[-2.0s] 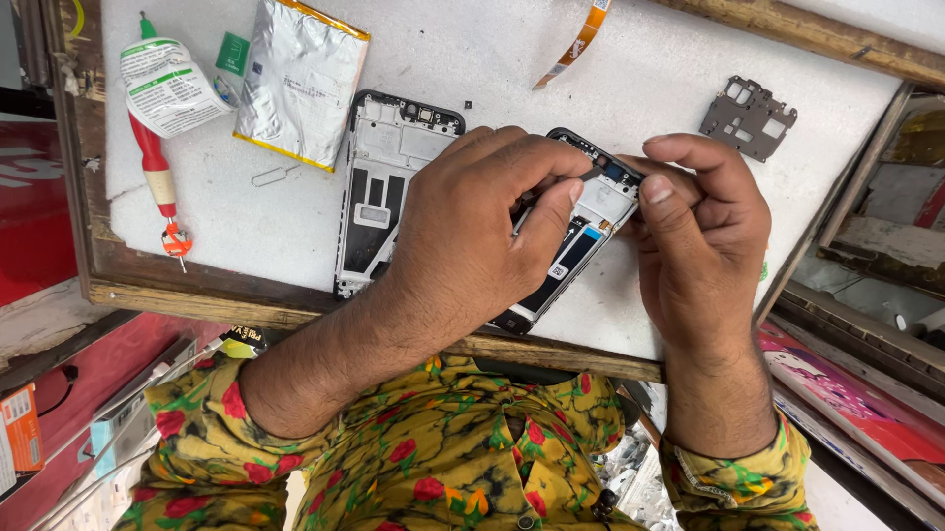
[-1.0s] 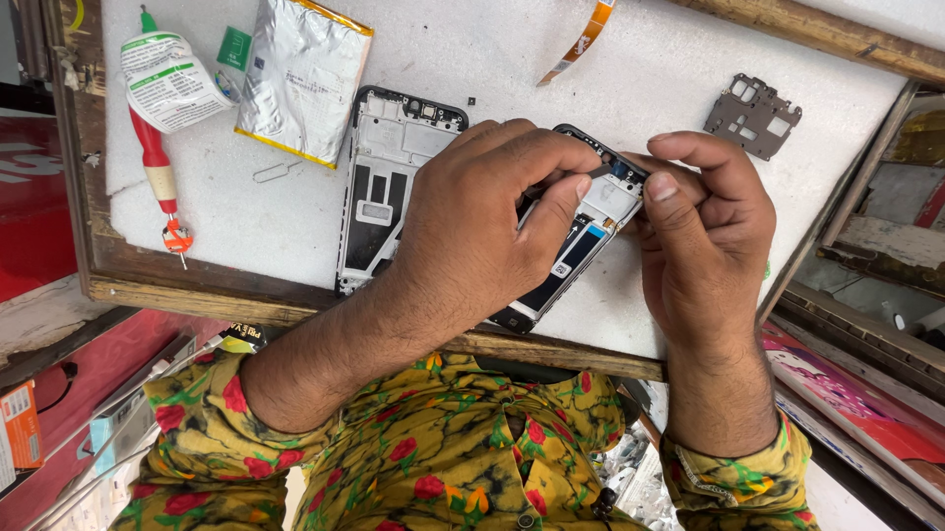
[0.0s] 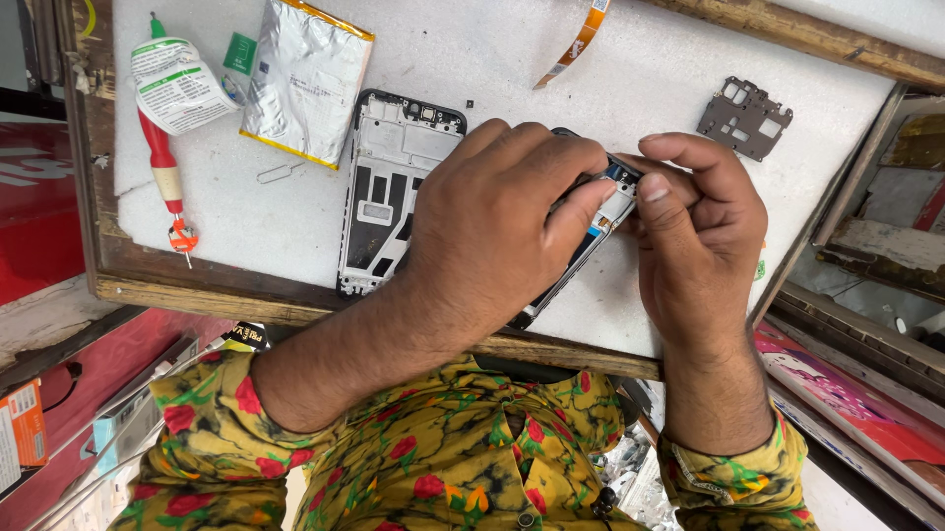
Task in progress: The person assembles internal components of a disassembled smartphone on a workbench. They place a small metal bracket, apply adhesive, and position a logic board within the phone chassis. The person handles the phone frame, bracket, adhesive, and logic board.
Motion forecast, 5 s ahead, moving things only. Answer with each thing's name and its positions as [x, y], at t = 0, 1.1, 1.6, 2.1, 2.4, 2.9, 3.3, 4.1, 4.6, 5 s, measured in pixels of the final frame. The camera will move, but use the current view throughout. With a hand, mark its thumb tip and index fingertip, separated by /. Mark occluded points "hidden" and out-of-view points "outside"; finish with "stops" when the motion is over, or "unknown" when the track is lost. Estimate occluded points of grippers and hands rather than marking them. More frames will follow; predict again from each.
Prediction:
phone frame with blue tabs and black flex cable: [591, 239] [559, 243] [530, 247] stops
thin metal blade: hidden [254, 192] [186, 219] [202, 221] [195, 223] [182, 228] [168, 233] stops
left hand: [606, 189]/[589, 169] [270, 172]/[250, 171] [241, 202]/[221, 186] [244, 197]/[215, 191] [235, 189]/[222, 174] [189, 171]/[185, 182] [317, 220]/[305, 220] [284, 178]/[275, 164] [292, 142]/[272, 110] [406, 129]/[411, 102]
right hand: [653, 181]/[652, 157] [651, 176]/[654, 140] [736, 170]/[726, 154] [668, 173]/[635, 171] [684, 177]/[651, 177] [711, 195]/[680, 202] [906, 202]/[892, 204] [788, 170]/[780, 165] [858, 175]/[844, 175] [821, 177]/[805, 176]

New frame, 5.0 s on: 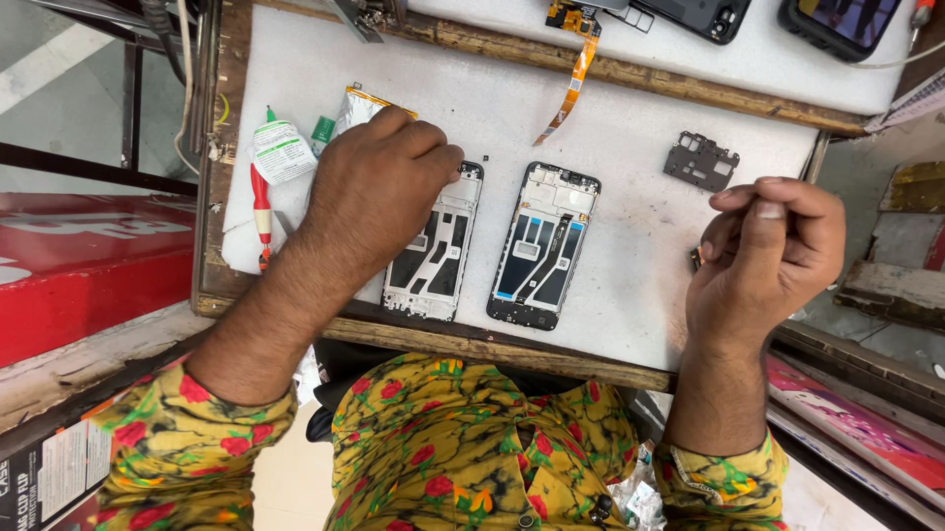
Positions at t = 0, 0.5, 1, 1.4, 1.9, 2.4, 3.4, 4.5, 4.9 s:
phone frame with blue tabs and black flex cable: [543, 246] [543, 246] [543, 246] [543, 246] [543, 246] [543, 246] [519, 248] [495, 300] [495, 300]
small square metal component: hidden hidden hidden [534, 278] [514, 253] [495, 228] [495, 228] hidden hidden
left hand: [447, 176]/[451, 155] [437, 173]/[447, 161] [470, 181]/[469, 174] [533, 277]/[525, 262] [482, 242]/[485, 220] [405, 191]/[395, 173] [357, 235]/[349, 223] [426, 179]/[423, 173] [425, 176]/[425, 174]
right hand: [776, 201]/[764, 201] [738, 209]/[728, 209] [685, 212]/[672, 208] [542, 281]/[546, 255] [589, 235]/[592, 224] [595, 231]/[602, 222] [540, 246]/[537, 232] [465, 212]/[458, 172] [465, 211]/[458, 171]

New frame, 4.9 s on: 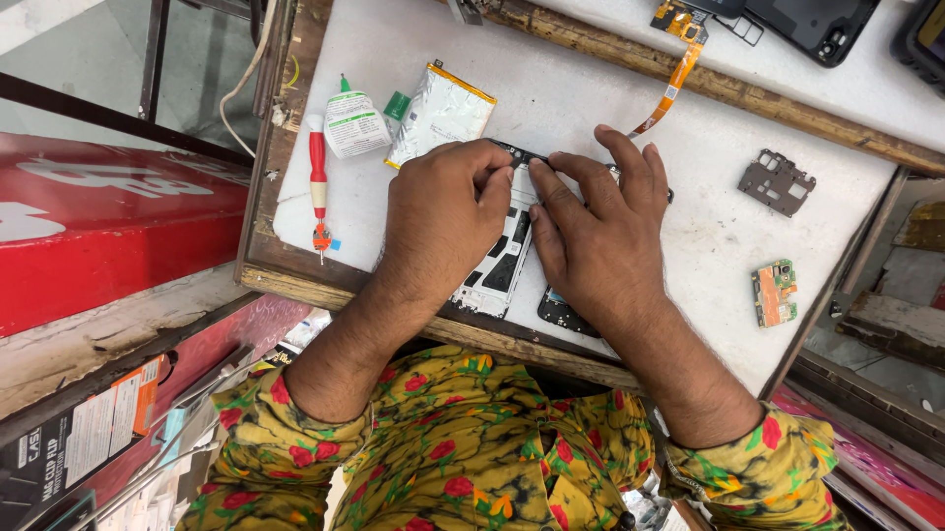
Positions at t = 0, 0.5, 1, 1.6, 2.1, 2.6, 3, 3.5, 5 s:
phone frame with blue tabs and black flex cable: [561, 307] [561, 307] [561, 307] [561, 307] [561, 307] [561, 307] [561, 307] [561, 307] [633, 260]
thin metal blade: hidden hidden hidden [518, 166] [518, 163] [520, 166] [521, 168] [517, 171] [689, 192]
left hand: [505, 171]/[504, 169] [507, 173]/[503, 168] [508, 176]/[503, 172] [511, 175]/[511, 171] [511, 169]/[512, 157] [511, 173]/[505, 168] [515, 171]/[513, 167] [512, 170]/[514, 163] [648, 202]/[649, 186]
right hand: [536, 212]/[536, 170] [536, 212]/[536, 170] [539, 211]/[539, 171] [538, 216]/[533, 173] [549, 216]/[538, 158] [550, 207]/[543, 160] [542, 208]/[535, 167] [539, 211]/[532, 164] [707, 215]/[707, 189]

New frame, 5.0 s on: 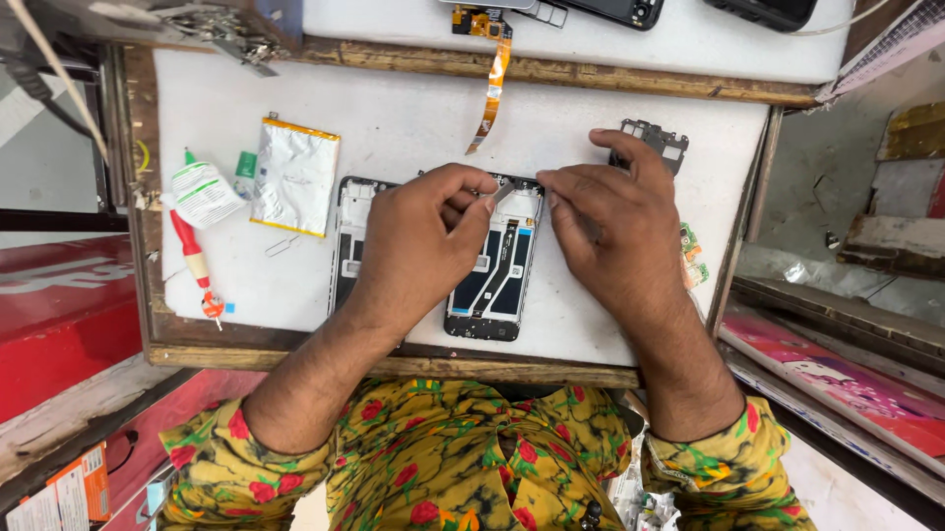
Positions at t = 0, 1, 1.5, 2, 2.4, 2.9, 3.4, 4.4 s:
right hand: [558, 201]/[546, 177] [553, 204]/[542, 179] [552, 205]/[538, 182] [552, 211]/[532, 187] [546, 221]/[525, 190] [536, 222]/[519, 191] [546, 220]/[530, 188] [538, 220]/[528, 191]

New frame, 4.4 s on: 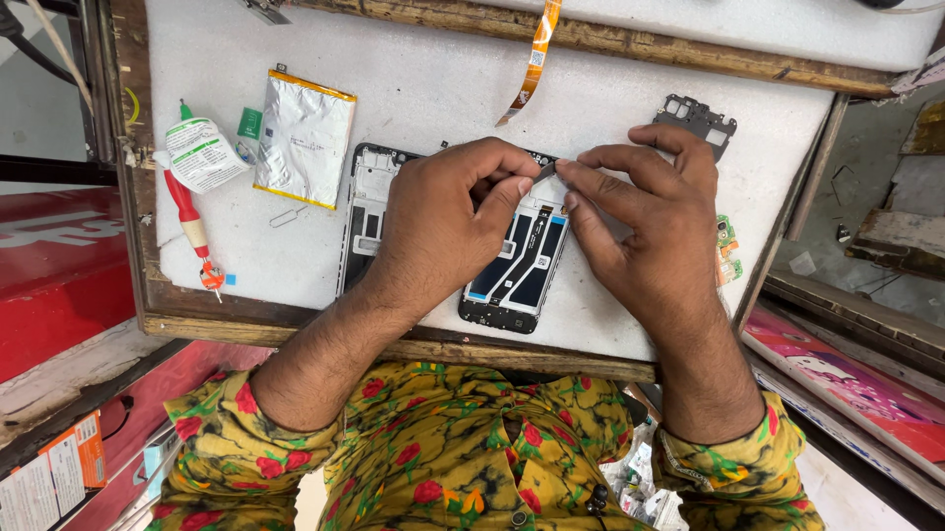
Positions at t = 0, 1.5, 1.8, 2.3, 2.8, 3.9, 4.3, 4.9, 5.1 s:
thin metal blade: [543, 173] [547, 111] stops
left hand: [527, 183]/[529, 173] [547, 177]/[527, 166] [556, 169]/[535, 167] [548, 167]/[537, 169] [547, 166]/[532, 171] [547, 166]/[534, 172] [547, 166]/[533, 172] [550, 168]/[533, 175] [555, 165]/[532, 175]

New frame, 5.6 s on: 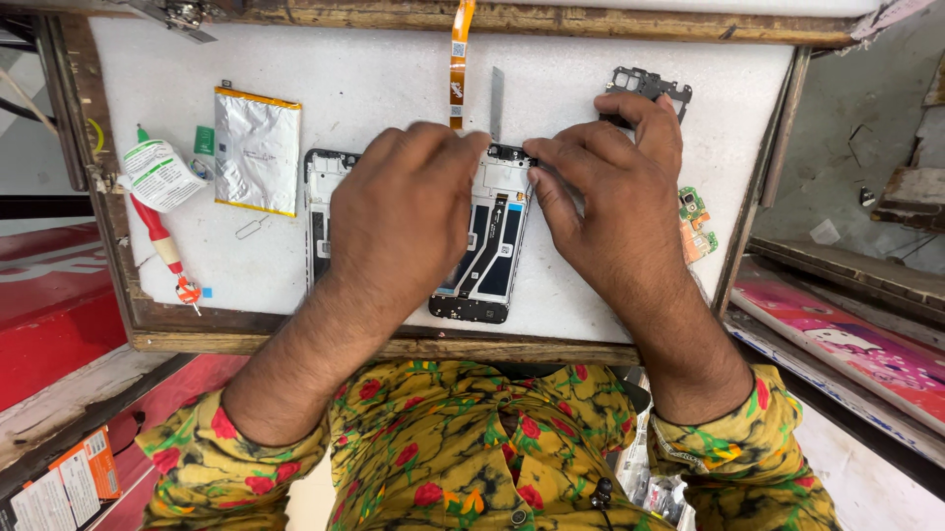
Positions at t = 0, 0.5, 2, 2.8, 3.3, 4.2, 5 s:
phone frame with blue tabs and black flex cable: [489, 240] [497, 248] [481, 235] [499, 245] [500, 249] [505, 259] [506, 259]
left hand: [466, 179]/[481, 139] [478, 204]/[495, 155] [451, 210]/[452, 185] [485, 179]/[484, 163] [489, 179]/[487, 169] [494, 192]/[493, 185] [497, 193]/[498, 186]
right hand: [536, 174]/[532, 147] [534, 174]/[530, 148] [535, 189]/[508, 160] [539, 173]/[537, 147] stops

